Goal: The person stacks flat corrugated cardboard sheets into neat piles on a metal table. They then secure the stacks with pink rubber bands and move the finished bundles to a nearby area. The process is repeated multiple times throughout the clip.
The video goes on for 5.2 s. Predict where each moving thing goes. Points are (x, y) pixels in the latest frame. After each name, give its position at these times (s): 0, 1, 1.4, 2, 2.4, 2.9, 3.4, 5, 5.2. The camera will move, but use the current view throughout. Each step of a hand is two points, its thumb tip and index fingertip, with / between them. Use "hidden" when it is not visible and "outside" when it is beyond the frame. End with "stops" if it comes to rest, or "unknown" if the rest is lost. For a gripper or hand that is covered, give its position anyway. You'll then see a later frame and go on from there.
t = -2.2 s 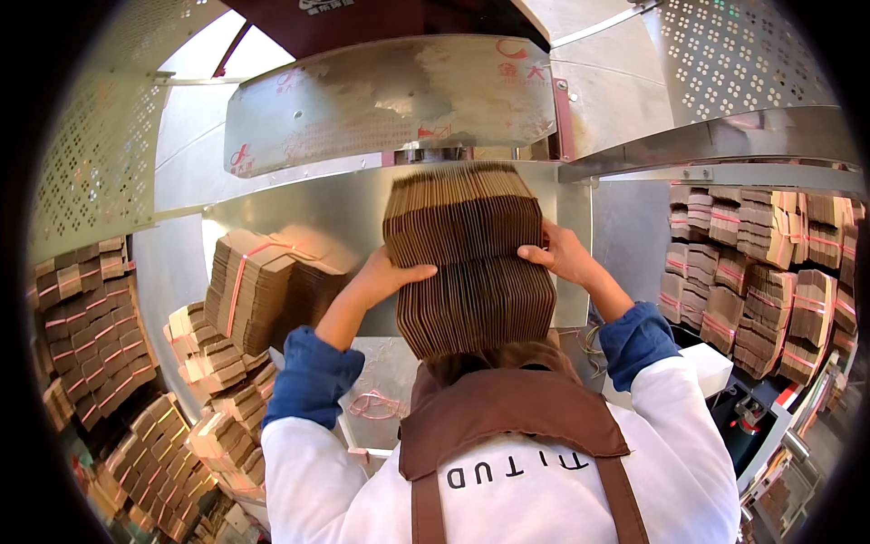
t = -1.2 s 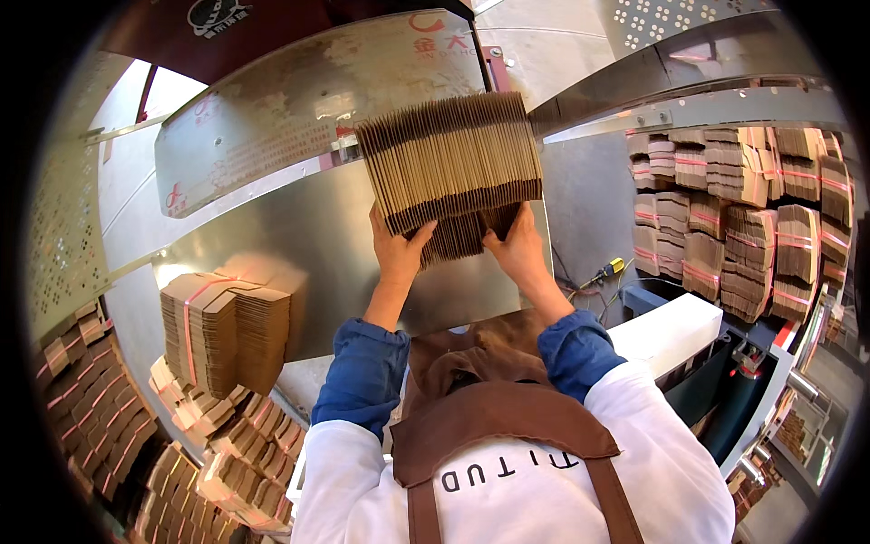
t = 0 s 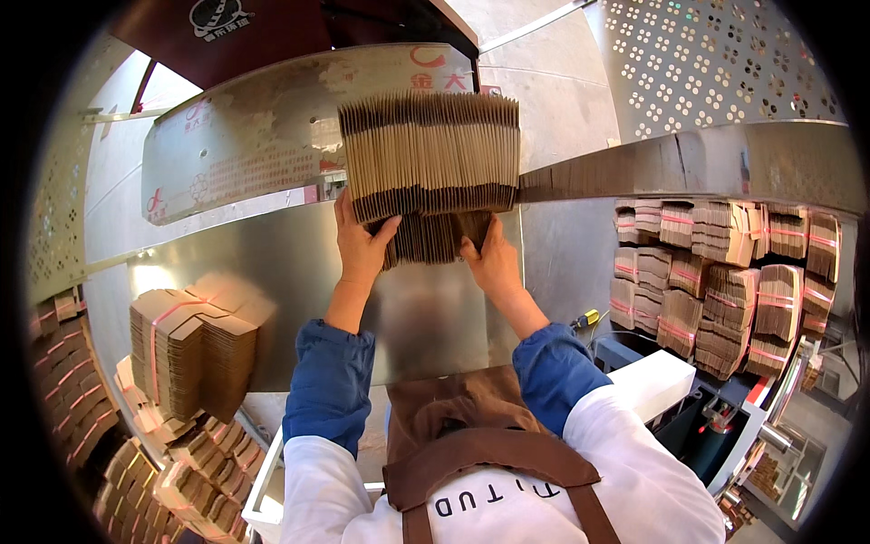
stack of flat cardboard sheets: (430, 170) (441, 168) (442, 165) (440, 170) (439, 169) (437, 168) (426, 304) (442, 253) (442, 254)
left hand: (397, 220)/(358, 186) (406, 220)/(371, 187) (407, 219)/(363, 184) (405, 223)/(361, 185) (405, 223)/(361, 183) (403, 218)/(361, 182) (400, 355)/(351, 280) (445, 236)/(435, 180) (448, 212)/(432, 173)
right hand: (463, 242)/(494, 214) (468, 245)/(497, 215) (468, 245)/(497, 215) (466, 247)/(495, 218) (465, 249)/(494, 221) (463, 244)/(494, 217) (470, 339)/(503, 266) (489, 307)/(463, 300) (492, 307)/(470, 302)

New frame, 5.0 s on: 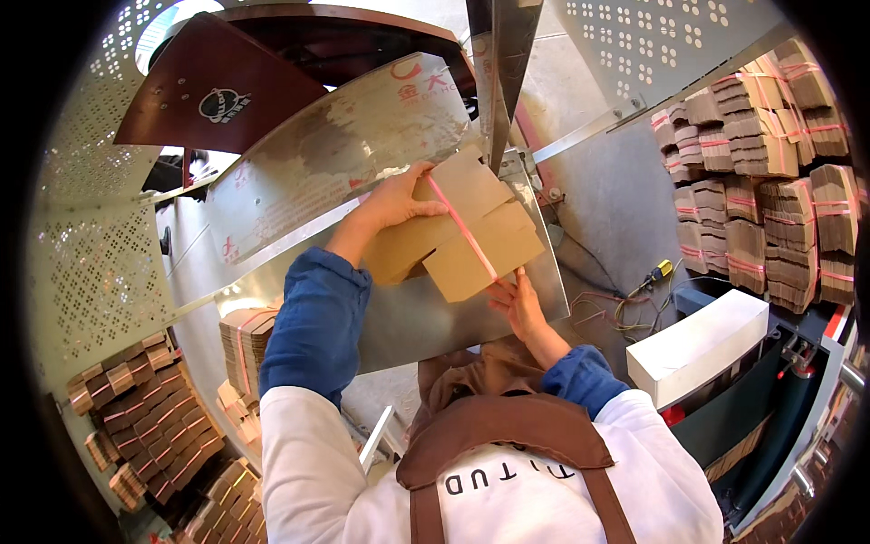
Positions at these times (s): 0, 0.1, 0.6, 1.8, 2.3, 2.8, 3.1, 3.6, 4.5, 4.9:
stack of flat cardboard sheets: (462, 227) (460, 229) (461, 225) (461, 225) (461, 225) (461, 225) (461, 225) (461, 225) (410, 189) (412, 156)
cardboard bundle with pink band: (249, 343) (249, 343) (249, 343) (257, 359) (243, 342) (325, 369) (368, 337) (382, 319) (319, 283) (315, 241)
left hand: (448, 211)/(433, 169) (437, 191)/(422, 165) (176, 538)/(169, 535) (223, 416)/(197, 385) (275, 361)/(269, 342) (338, 373)/(322, 351) (358, 356)/(339, 339) (363, 344)/(342, 331) (327, 305)/(310, 293) (315, 267)/(303, 256)
right hand: (523, 268)/(506, 267) (527, 267)/(513, 268) (448, 314)/(448, 321) (368, 332)/(373, 303) (355, 322)/(352, 306) (460, 318)/(451, 317) (480, 287)/(466, 298) (567, 207)/(560, 208) (481, 206)/(486, 198) (483, 179)/(500, 177)

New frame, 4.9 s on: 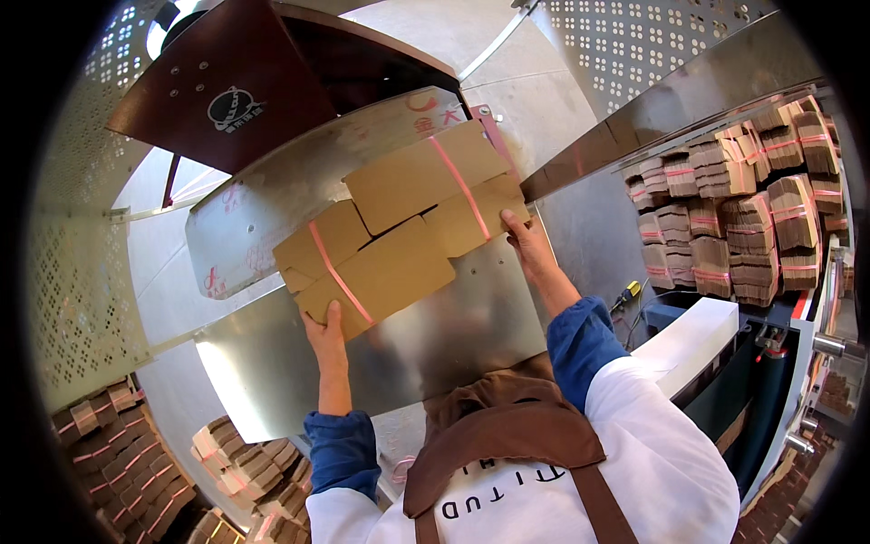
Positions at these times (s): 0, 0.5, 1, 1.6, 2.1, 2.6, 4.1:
stack of flat cardboard sheets: (438, 188) (425, 183) (445, 168) (452, 177) (455, 172) stops
cardboard bundle with pink band: (360, 269) (365, 263) (355, 241) (360, 245) (359, 241) (361, 238) (378, 228)
left hand: (333, 301)/(312, 290) (336, 297)/(314, 285) (309, 262)/(305, 259) (306, 265)/(317, 263) (310, 256)/(321, 257) (310, 256)/(319, 256) (320, 255)/(325, 253)
right hand: (508, 213)/(512, 212) (454, 185)/(452, 152) (447, 231)/(425, 209) (452, 251)/(429, 230) (455, 249)/(433, 224) (451, 248)/(431, 222) (488, 138)/(520, 137)

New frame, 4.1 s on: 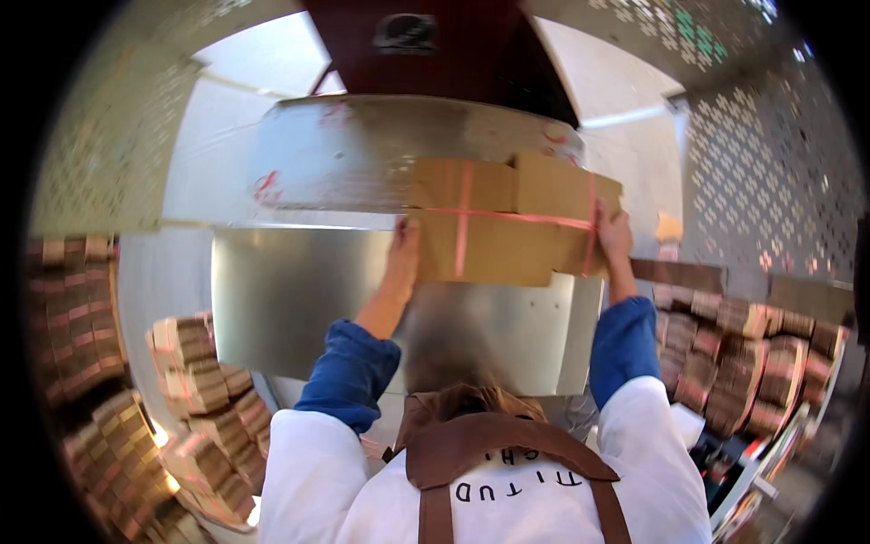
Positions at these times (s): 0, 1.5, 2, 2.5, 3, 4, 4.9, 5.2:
stack of flat cardboard sheets: (565, 211) (281, 316) hidden hidden hidden hidden hidden hidden
left hand: (414, 223)/(409, 220) (424, 486)/(423, 486) outside/(514, 536) outside outside/(498, 541) outside outside outside
right hand: (600, 200)/(618, 211) (245, 356)/(227, 345) outside outside outside outside outside outside

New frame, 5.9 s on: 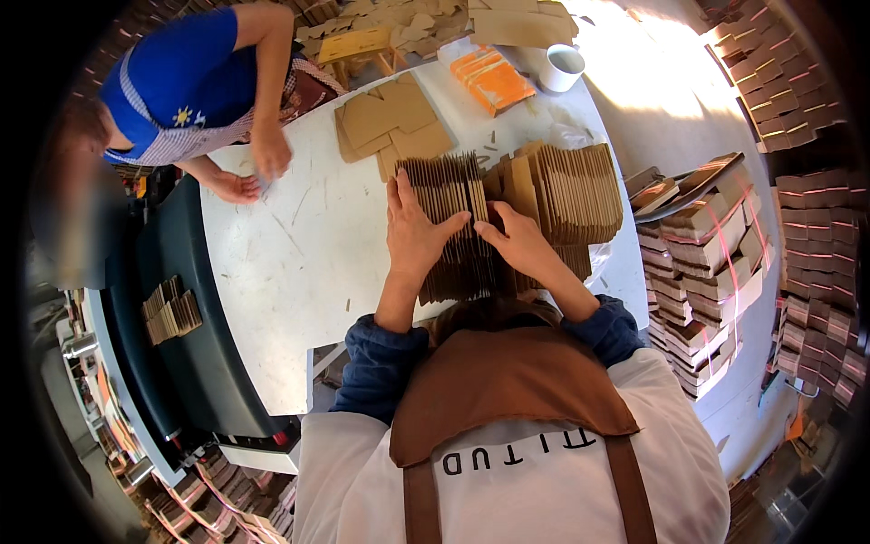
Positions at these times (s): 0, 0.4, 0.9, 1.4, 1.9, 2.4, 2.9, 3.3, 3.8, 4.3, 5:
small stack of flat cardboard sheets: (449, 224) (450, 219) (447, 218) (449, 219) (444, 220) (447, 219) (473, 222) (447, 237) (369, 330) (399, 435) (443, 499)
thick stack of flat cardboard sheets: (560, 207) (560, 207) (560, 207) (560, 207) (560, 207) (560, 207) (561, 215) (529, 233) (435, 262) (355, 374) (398, 485)
left hand: (465, 217)/(397, 172) (465, 217)/(399, 173) (447, 214)/(405, 168) (448, 214)/(410, 170) (433, 206)/(404, 171) (433, 204)/(406, 172) (455, 259)/(420, 196) (446, 278)/(423, 217) (391, 388)/(316, 360) (418, 460)/(384, 467) (446, 520)/(448, 507)
right hand: (479, 225)/(492, 207) (472, 229)/(490, 206) (488, 221)/(486, 201) (462, 231)/(489, 202) (489, 228)/(480, 204) (491, 227)/(484, 200) (607, 195)/(610, 183) (563, 215)/(558, 197) (478, 243)/(458, 234) (304, 355)/(309, 350) (387, 512)/(384, 489)

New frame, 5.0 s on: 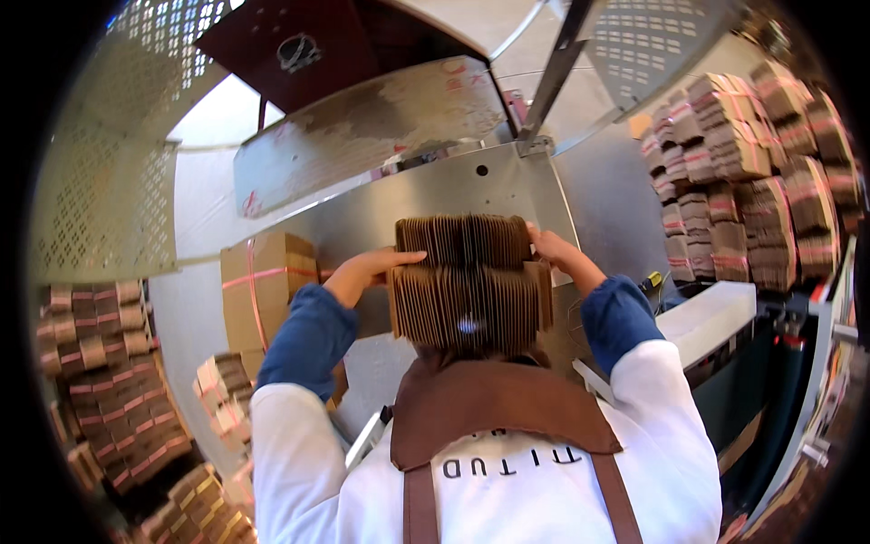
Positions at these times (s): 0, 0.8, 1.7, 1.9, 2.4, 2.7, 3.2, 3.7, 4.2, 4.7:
small stack of flat cardboard sheets: (435, 282) (404, 316) (442, 270) (440, 273) (446, 268) (448, 277) (379, 263) (380, 267) (365, 278) (420, 278)
thick stack of flat cardboard sheets: (508, 279) (478, 289) (500, 235) (496, 236) (508, 221) (514, 233) (439, 231) (431, 230) (409, 236) hidden
left hand: (423, 255)/(425, 265) (383, 295)/(390, 305) (424, 249)/(425, 260) (424, 247)/(426, 259) (421, 250)/(423, 259) (418, 258)/(419, 267) (391, 306)/(351, 268) (394, 310)/(357, 264) (368, 318)/(316, 268) (470, 322)/(431, 255)
right hand: (526, 225)/(531, 257) (463, 241)/(478, 247) (456, 223)/(472, 201) (440, 228)/(462, 206) (532, 177)/(548, 180) (514, 205)/(515, 218) (484, 221)/(480, 213) (467, 207)/(477, 200) (466, 216)/(451, 231) (504, 221)/(504, 232)

